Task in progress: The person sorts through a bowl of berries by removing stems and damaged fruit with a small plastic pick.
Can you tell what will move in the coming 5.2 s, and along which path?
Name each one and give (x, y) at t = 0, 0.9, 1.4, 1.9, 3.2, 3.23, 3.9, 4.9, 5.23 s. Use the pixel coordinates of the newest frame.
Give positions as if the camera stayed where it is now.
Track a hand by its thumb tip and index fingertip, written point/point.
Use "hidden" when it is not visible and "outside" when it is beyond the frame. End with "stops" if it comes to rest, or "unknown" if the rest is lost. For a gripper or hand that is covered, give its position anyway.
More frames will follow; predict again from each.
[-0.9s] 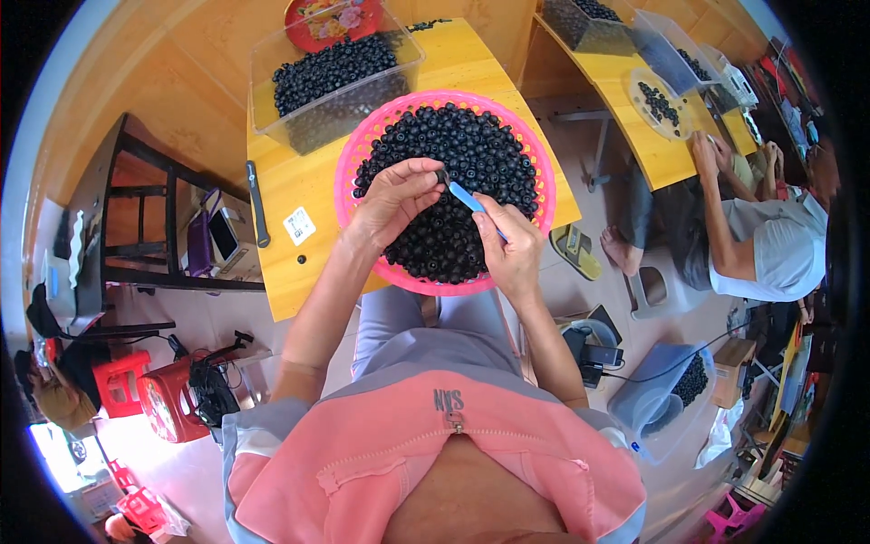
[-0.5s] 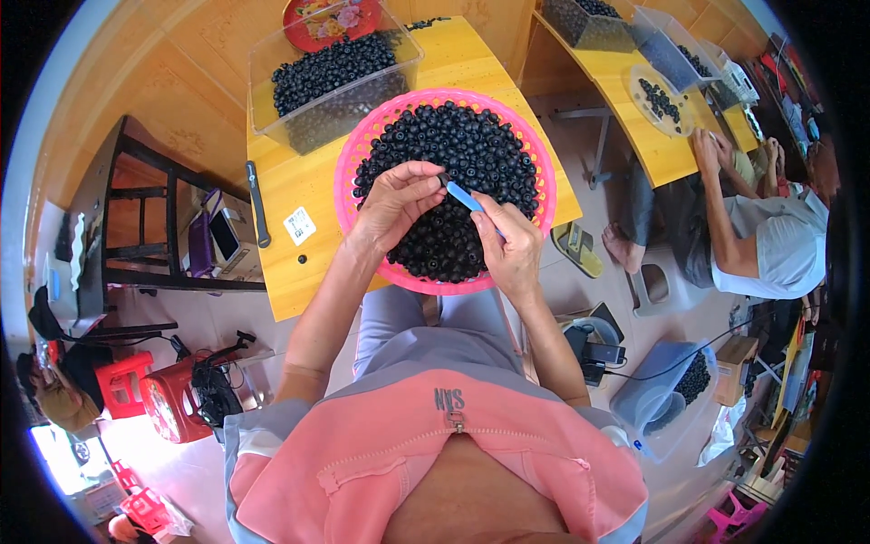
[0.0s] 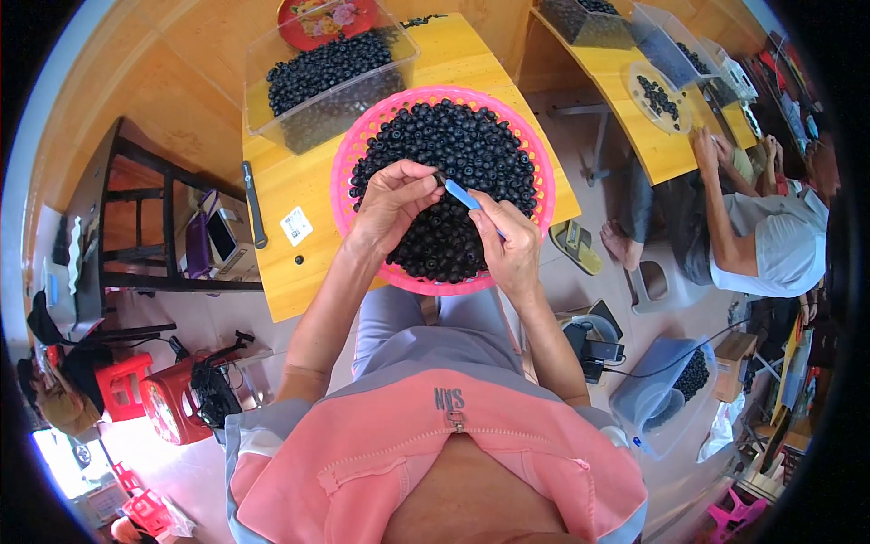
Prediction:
blue plastic pick: (466, 199) (468, 194) (475, 191) (475, 191) (460, 203) (460, 203) (458, 203) (440, 207) (454, 198)
dark berry: hidden hidden hidden hidden (432, 182) (432, 182) (432, 186) (397, 207) (401, 196)
left hand: (428, 180)/(429, 170) (355, 133)/(355, 131) (354, 77)/(355, 68) (423, 187)/(430, 170) (420, 183)/(425, 170) (419, 183)/(425, 170) (420, 182)/(427, 173) (387, 200)/(391, 197) (389, 199)/(391, 189)
right hand: (474, 211)/(475, 193) (477, 208)/(477, 193) (485, 205)/(485, 188) (483, 205)/(485, 188) (471, 216)/(472, 197) (471, 216)/(472, 197) (470, 220)/(470, 198) (457, 220)/(456, 203) (465, 214)/(466, 195)

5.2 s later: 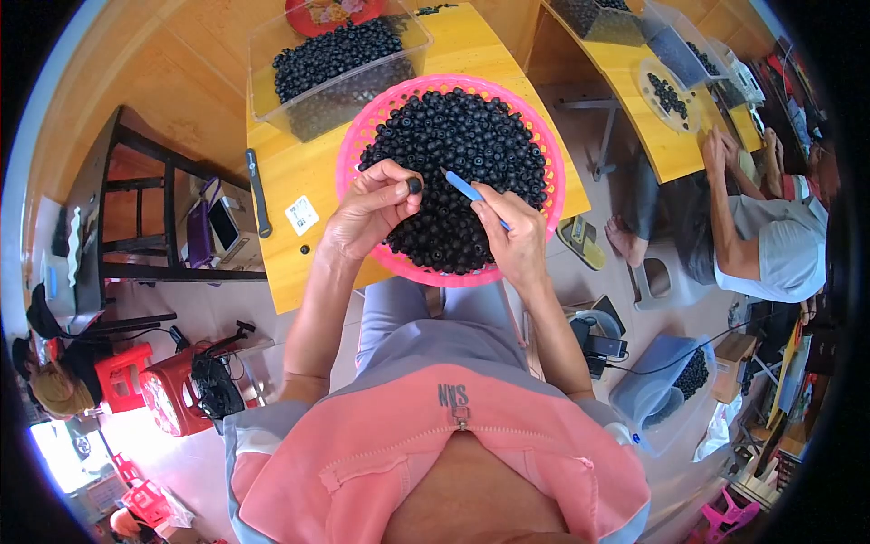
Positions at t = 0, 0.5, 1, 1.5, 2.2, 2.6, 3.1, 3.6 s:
blue plastic pick: (466, 189) (448, 205) (478, 171) (554, 169) (541, 167) (542, 166) (496, 190) (486, 189)
dark berry: (413, 185) (420, 185) (384, 172) hidden hidden hidden hidden hidden
dark berry: hidden hidden hidden hidden hidden (474, 155) (459, 164) (459, 166)
left hand: (401, 188)/(403, 178) (408, 185)/(408, 177) (363, 173)/(367, 163) (272, 14)/(266, 8) (466, 151)/(467, 140) (472, 165)/(472, 150) (458, 175)/(457, 154) (456, 177)/(457, 156)
right hand: (478, 205)/(478, 186) (464, 219)/(462, 195) (489, 189)/(489, 173) (553, 188)/(550, 172) (545, 187)/(546, 168) (543, 186)/(545, 171) (503, 206)/(504, 188) (494, 203)/(495, 185)

